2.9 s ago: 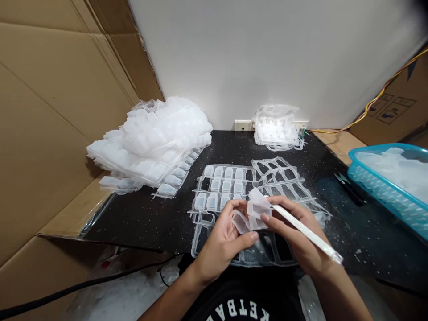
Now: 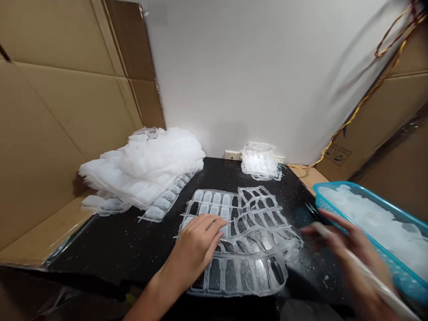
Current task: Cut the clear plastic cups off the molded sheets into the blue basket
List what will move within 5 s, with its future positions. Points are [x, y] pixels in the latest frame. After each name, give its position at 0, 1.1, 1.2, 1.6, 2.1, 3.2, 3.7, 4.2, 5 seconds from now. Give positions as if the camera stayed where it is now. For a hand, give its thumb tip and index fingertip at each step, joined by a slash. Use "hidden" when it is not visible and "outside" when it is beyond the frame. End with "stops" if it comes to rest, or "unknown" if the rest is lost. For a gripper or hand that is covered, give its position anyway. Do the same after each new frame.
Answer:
white craft knife: [361, 270] [258, 239] [257, 239] [249, 235] [245, 237] [229, 237] [230, 240] [222, 239] [220, 236]
clear molded plastic sheet: [239, 239] [233, 242] [232, 242] [232, 241] [232, 242] [231, 245] [230, 246] [228, 244] [231, 246]
bunch of clear plastic cups: hidden [150, 190] [152, 198] hidden hidden [193, 228] [139, 206] [179, 231] [170, 228]
left hand: [222, 236]/[233, 228] [160, 192]/[163, 193] [170, 199]/[171, 197] [212, 235]/[220, 230] [203, 224]/[211, 227] [194, 241]/[202, 238] [140, 200]/[140, 204] [172, 239]/[186, 233] [190, 240]/[193, 240]
right hand: [307, 227]/[306, 218] [238, 237]/[248, 242] [237, 235]/[247, 240] [227, 232]/[238, 237] [228, 237]/[237, 239] [211, 237]/[219, 241] [213, 241]/[222, 241] [202, 236]/[212, 239] [204, 239]/[213, 239]

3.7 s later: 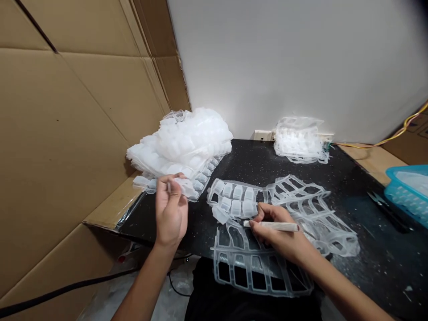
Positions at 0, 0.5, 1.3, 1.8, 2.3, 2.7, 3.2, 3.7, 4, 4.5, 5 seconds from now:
white craft knife: [272, 226] [264, 225] [259, 220] [259, 222] [263, 220] [259, 220] [250, 223] [249, 222] [289, 232] [324, 253] [306, 272]
bunch of clear plastic cups: [178, 185] [216, 211] [207, 208] [201, 205] [210, 215] [214, 226] [212, 221] [132, 183] [216, 213] [270, 220] [266, 226]
left hand: [179, 180]/[178, 184] [209, 217]/[222, 214] [227, 221]/[230, 220] [206, 200]/[205, 205] [209, 221]/[219, 223] [215, 233]/[222, 223] [217, 235]/[218, 232] [130, 178]/[135, 183] [210, 198]/[216, 200] [255, 204]/[261, 213] [263, 228]/[260, 216]
right hand: [251, 224]/[261, 226] [241, 219]/[252, 223] [241, 221]/[252, 223] [243, 223]/[251, 225] [242, 223]/[251, 223] [236, 225]/[247, 224] [230, 229]/[237, 227] [229, 229]/[237, 228] [251, 215]/[247, 215] [285, 226]/[286, 223] [269, 243]/[274, 247]

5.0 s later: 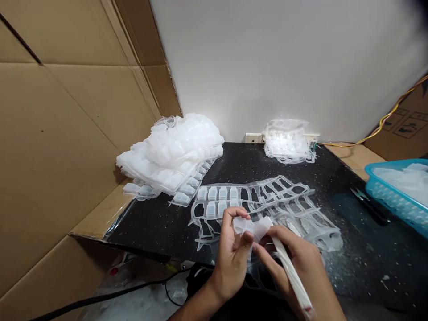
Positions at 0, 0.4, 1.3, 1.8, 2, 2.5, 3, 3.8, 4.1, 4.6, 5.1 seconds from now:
white craft knife: [290, 269] [275, 259] [278, 274] [283, 264] [290, 268] [306, 270] [272, 266] [275, 264] [373, 241] outside outside
bunch of clear plastic cups: [252, 227] [252, 225] [253, 234] [255, 226] [256, 232] [265, 235] [253, 229] [253, 228] [336, 196] outside hidden
left hand: [247, 229]/[247, 218] [225, 210]/[244, 213] [238, 208]/[239, 218] [241, 218]/[254, 214] [239, 215]/[250, 204] [240, 222]/[252, 204] [245, 215]/[250, 207] [225, 204]/[252, 194] [245, 215]/[251, 192] [234, 217]/[232, 199] [224, 213]/[227, 204]
right hand: [256, 244]/[260, 247] [253, 234]/[258, 243] [257, 255]/[260, 260] [261, 242]/[261, 247] [265, 241]/[269, 248] [273, 243]/[280, 252] [252, 247]/[255, 254] [251, 241]/[253, 245] [335, 208]/[340, 209] outside outside

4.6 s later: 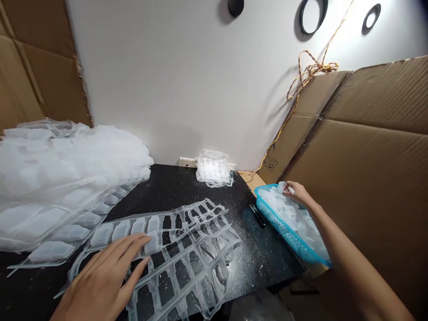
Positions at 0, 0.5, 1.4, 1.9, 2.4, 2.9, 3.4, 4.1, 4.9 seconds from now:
white craft knife: [279, 209] [302, 182] [187, 238] [188, 238] [179, 236] [172, 244] [169, 240] [155, 238] [152, 238]
clear molded plastic sheet: [174, 259] [174, 259] [173, 272] [177, 271] [174, 271] [175, 273] [175, 271] [181, 268] [182, 268]
bunch of clear plastic cups: hidden hidden hidden [59, 221] [91, 233] [116, 242] [82, 253] hidden hidden
left hand: [148, 259]/[150, 235] [133, 258]/[141, 244] [144, 254]/[158, 250] [25, 215]/[34, 223] [131, 258]/[143, 252] [113, 241]/[122, 243] [66, 262]/[86, 251] [109, 277]/[115, 260] [99, 271]/[113, 261]
right hand: [279, 184]/[281, 182] [277, 171]/[275, 177] [166, 243]/[181, 241] [168, 244]/[182, 241] [154, 240]/[172, 240] [154, 250]/[166, 247] [143, 247]/[159, 244] [131, 242]/[146, 241] [130, 244]/[143, 241]

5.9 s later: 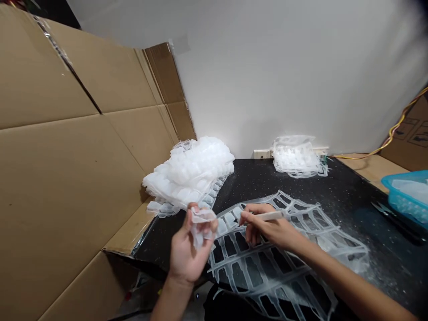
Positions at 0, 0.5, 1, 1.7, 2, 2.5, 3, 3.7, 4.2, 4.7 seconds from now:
white craft knife: [262, 217] [299, 243] [277, 250] [273, 248] [283, 246] outside [382, 213] [267, 213] [267, 216] [261, 210]
clear molded plastic sheet: [281, 250] [278, 250] [278, 250] [278, 250] [278, 250] [269, 246] [273, 250] [277, 247] [279, 249] [277, 246]
bunch of clear plastic cups: [203, 225] [253, 232] [255, 228] [253, 232] [258, 231] outside hidden hidden hidden hidden
bunch of clear plastic cups: hidden hidden hidden hidden hidden hidden hidden hidden [232, 212] [175, 189]
left hand: [189, 206]/[195, 212] [243, 214]/[249, 218] [245, 217]/[250, 218] [239, 216]/[255, 217] [238, 216]/[254, 211] [256, 225]/[254, 211] [242, 218]/[246, 209] [242, 222]/[248, 215] [233, 205]/[235, 208] [187, 186]/[185, 185]
right hand: [241, 214]/[244, 226] [269, 229]/[268, 225] [263, 236]/[260, 230] [261, 236]/[259, 239] [266, 236]/[263, 235] outside unknown

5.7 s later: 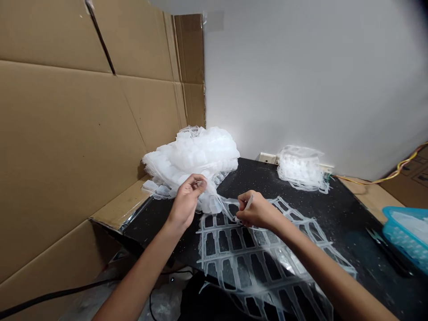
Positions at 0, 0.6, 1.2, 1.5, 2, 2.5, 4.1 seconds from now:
white craft knife: [247, 207] [240, 199] [244, 187] [248, 183] [233, 194] [232, 194] [225, 196]
bunch of clear plastic cups: [203, 186] [206, 203] [209, 214] [211, 208] [212, 207] [211, 194] hidden
left hand: [210, 182]/[207, 183] [207, 207]/[216, 208] [210, 201]/[211, 209] [218, 205]/[215, 214] [214, 208]/[218, 206] [216, 195]/[217, 196] [205, 211]/[207, 211]
right hand: [243, 218]/[244, 214] [234, 208]/[235, 205] [228, 189]/[229, 191] [235, 191]/[239, 191] [224, 201]/[229, 198] [227, 206]/[229, 200] [215, 205]/[219, 202]

